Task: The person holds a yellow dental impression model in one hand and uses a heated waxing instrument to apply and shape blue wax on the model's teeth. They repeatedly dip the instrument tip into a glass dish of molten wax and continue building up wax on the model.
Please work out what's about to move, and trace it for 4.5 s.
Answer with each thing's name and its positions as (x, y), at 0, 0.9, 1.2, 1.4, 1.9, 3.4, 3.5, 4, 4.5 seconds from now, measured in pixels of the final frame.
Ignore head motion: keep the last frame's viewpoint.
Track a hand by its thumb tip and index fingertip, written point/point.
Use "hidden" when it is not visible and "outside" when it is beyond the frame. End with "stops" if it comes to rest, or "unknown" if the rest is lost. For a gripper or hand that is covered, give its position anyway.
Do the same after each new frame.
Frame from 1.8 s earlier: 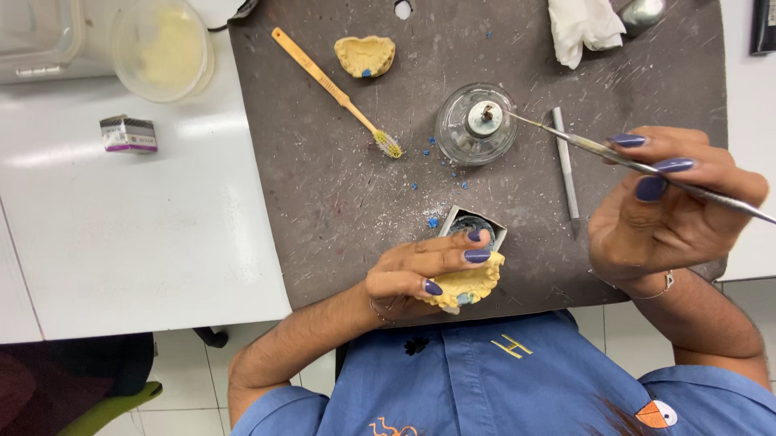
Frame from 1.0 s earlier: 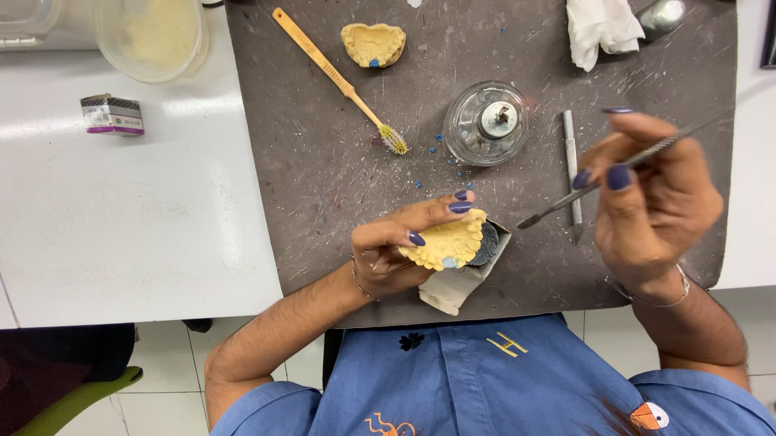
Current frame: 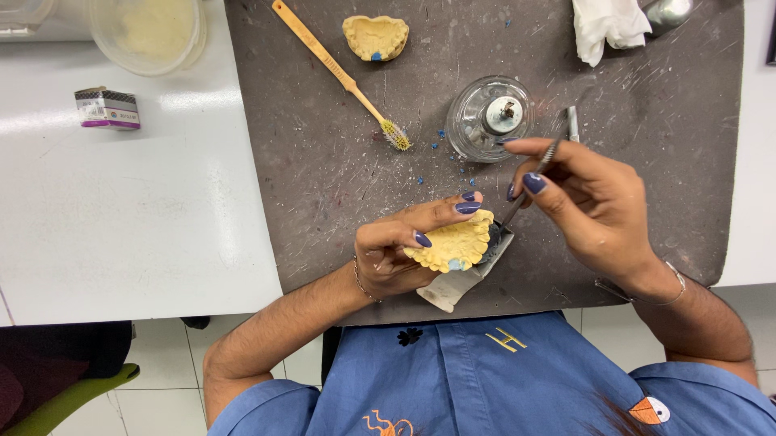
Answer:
yellow dental model with blue wax: (452, 243) (454, 228) (461, 226) (473, 220) (487, 214) stops
metal waxing instrument: (536, 176) (656, 127) (662, 153) (677, 217) (663, 266) (654, 276) (653, 277) (658, 283) (656, 283)
left hand: (468, 267)/(416, 238) (476, 257)/(444, 201) (483, 252)/(449, 194) (485, 247)/(462, 190) (497, 245)/(481, 188) stops
right hand: (535, 185)/(518, 151) (662, 127)/(679, 118) (674, 164)/(695, 143) (720, 240)/(704, 210) (651, 287)/(686, 251) (625, 281)/(656, 268) (622, 280)/(651, 267) (621, 278)/(650, 274) (618, 283)/(640, 276)

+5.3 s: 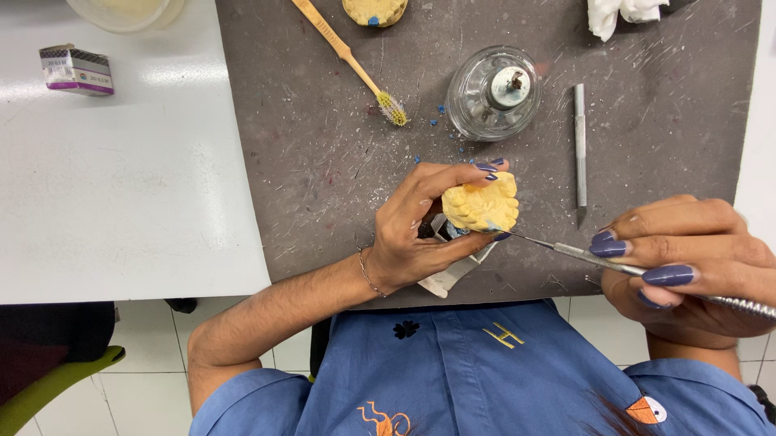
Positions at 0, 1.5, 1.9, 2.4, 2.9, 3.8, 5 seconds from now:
yellow dental model with blue wax: (481, 203) (477, 203) (474, 218) (489, 250) (505, 277) (490, 261) (508, 276)
metal waxing instrument: (652, 275) (709, 291) (733, 241) (739, 214) (720, 233) (703, 239) (737, 169)
left hand: (494, 235)/(475, 180) (494, 235)/(476, 167) (507, 260)/(468, 187) (509, 269)/(468, 238) (508, 306)/(469, 264) (422, 247)/(552, 222) (467, 233)/(562, 268)
right hand: (614, 267)/(642, 264) (755, 321)/(707, 279) outside/(733, 256) outside/(738, 195) (704, 225)/(704, 213) (691, 251)/(716, 228) (726, 184)/(729, 167)

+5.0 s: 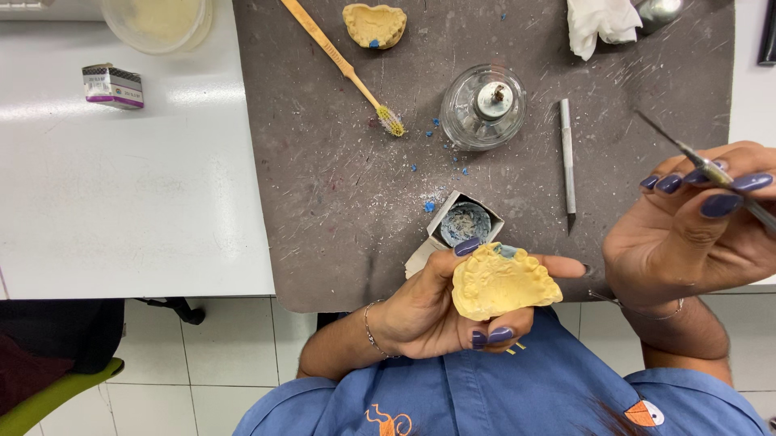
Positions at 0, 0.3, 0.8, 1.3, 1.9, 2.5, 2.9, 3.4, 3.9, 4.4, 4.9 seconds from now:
yellow dental model with blue wax: (503, 282) (496, 248) (469, 224) (469, 221) (470, 229) (424, 233) (418, 240) (421, 237) (435, 215) (438, 213) (450, 217)
metal waxing instrument: (725, 180) (711, 166) (664, 182) (631, 157) (625, 155) (623, 166) (618, 171) (573, 236) (562, 231) (564, 236) (556, 226)
left hand: (462, 238)/(558, 277) (479, 281)/(490, 193) (497, 257)/(443, 205) (484, 258)/(458, 205) (468, 261)/(438, 198) (426, 270)/(392, 211) (418, 281)/(389, 220) (409, 270)/(393, 207) (425, 231)/(416, 177) (429, 230)/(421, 178) (446, 234)/(429, 182)
right hand: (715, 195)/(718, 179) (697, 192)/(696, 173) (653, 185)/(680, 170) (607, 150)/(624, 138) (600, 148)/(634, 146) (603, 161)/(642, 153) (605, 166)/(635, 142) (566, 235)/(558, 230) (553, 231)/(544, 228) (559, 236)/(546, 232) (560, 225)/(541, 227)

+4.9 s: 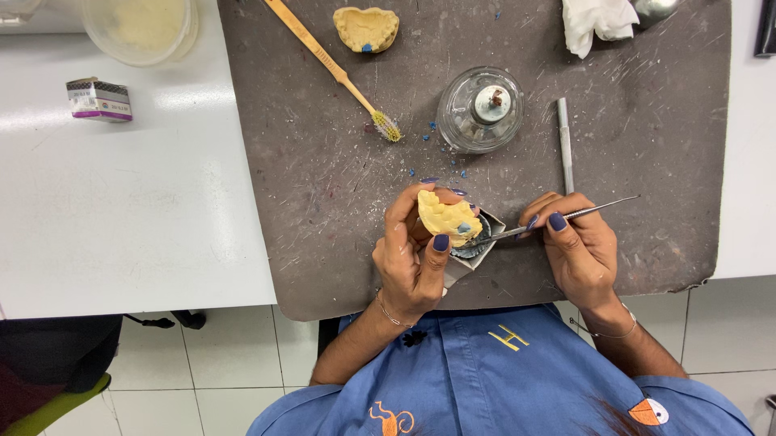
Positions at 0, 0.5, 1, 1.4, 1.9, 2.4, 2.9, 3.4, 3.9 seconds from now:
yellow dental model with blue wax: (449, 218) (445, 222) (453, 249) (454, 246) (451, 244) (452, 237) (462, 239) stops
metal waxing instrument: (554, 222) (561, 211) (630, 155) (623, 153) (628, 158) (643, 174) (635, 242) (630, 246) (625, 250)
left hand: (446, 235)/(427, 183) (440, 239)/(423, 185) (447, 278)/(432, 212) (450, 276)/(431, 214) (446, 274)/(426, 216) (455, 265)/(421, 215) (469, 271)/(431, 221) stops
right hand: (558, 221)/(539, 222) (575, 206)/(556, 218) (623, 162)/(629, 149) (613, 155)/(623, 142) (612, 155)/(628, 142) (653, 178)/(662, 170) (670, 245)/(661, 215) (653, 253)/(663, 222) (645, 253)/(644, 232)

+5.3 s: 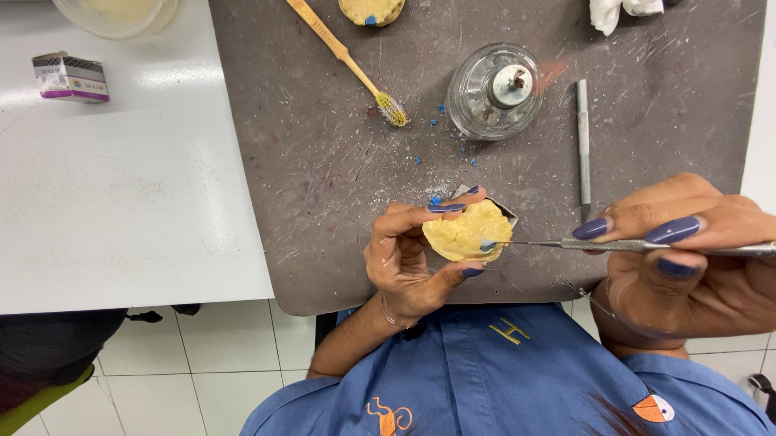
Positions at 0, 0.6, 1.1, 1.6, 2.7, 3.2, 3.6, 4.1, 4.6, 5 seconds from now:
right hand: (673, 253)/(667, 226) (666, 249)/(665, 227) (660, 250)/(667, 227) (669, 251)/(669, 226) (662, 252)/(668, 228) (666, 257)/(664, 227) (663, 259)/(669, 228) (696, 271)/(682, 241) (675, 280)/(667, 245) (672, 268)/(668, 241)

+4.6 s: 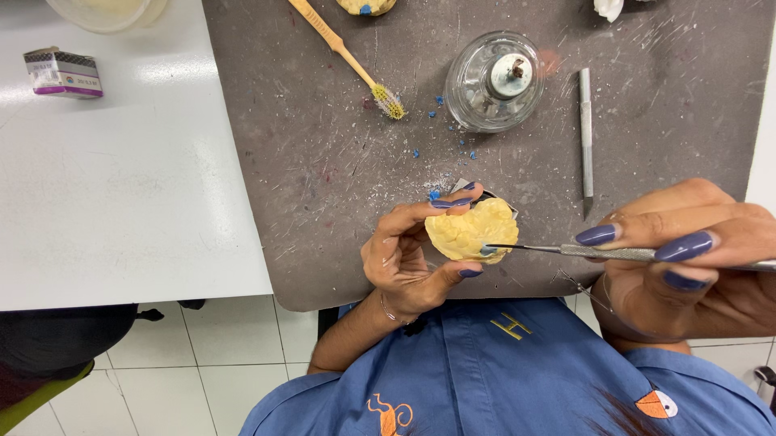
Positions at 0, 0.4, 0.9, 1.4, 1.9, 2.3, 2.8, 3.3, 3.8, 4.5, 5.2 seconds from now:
yellow dental model with blue wax: (473, 231) (473, 230) (472, 231) (464, 226) (471, 246) (474, 246) (468, 250) (461, 248) (445, 249) (445, 266) (438, 236)
metal waxing instrument: (649, 256) (645, 255) (652, 257) (743, 271) (692, 128) (657, 149) (653, 155) (647, 152) (650, 158) (647, 219) (592, 207)
left hand: (477, 268)/(437, 209) (477, 266)/(438, 209) (476, 269)/(437, 210) (469, 261)/(428, 208) (459, 269)/(433, 262) (461, 267)/(444, 270) (465, 274)/(446, 283) (463, 269)/(444, 278) (481, 259)/(473, 296) (486, 269)/(476, 318) (473, 246)/(469, 282)
right hand: (679, 276)/(671, 239) (676, 263)/(672, 235) (685, 265)/(678, 234) outside/(769, 296) (717, 169)/(714, 153) (670, 167)/(662, 144) (643, 166)/(634, 132) (645, 165)/(632, 137) (653, 172)/(639, 146) (690, 231)/(666, 216) (554, 205)/(569, 204)

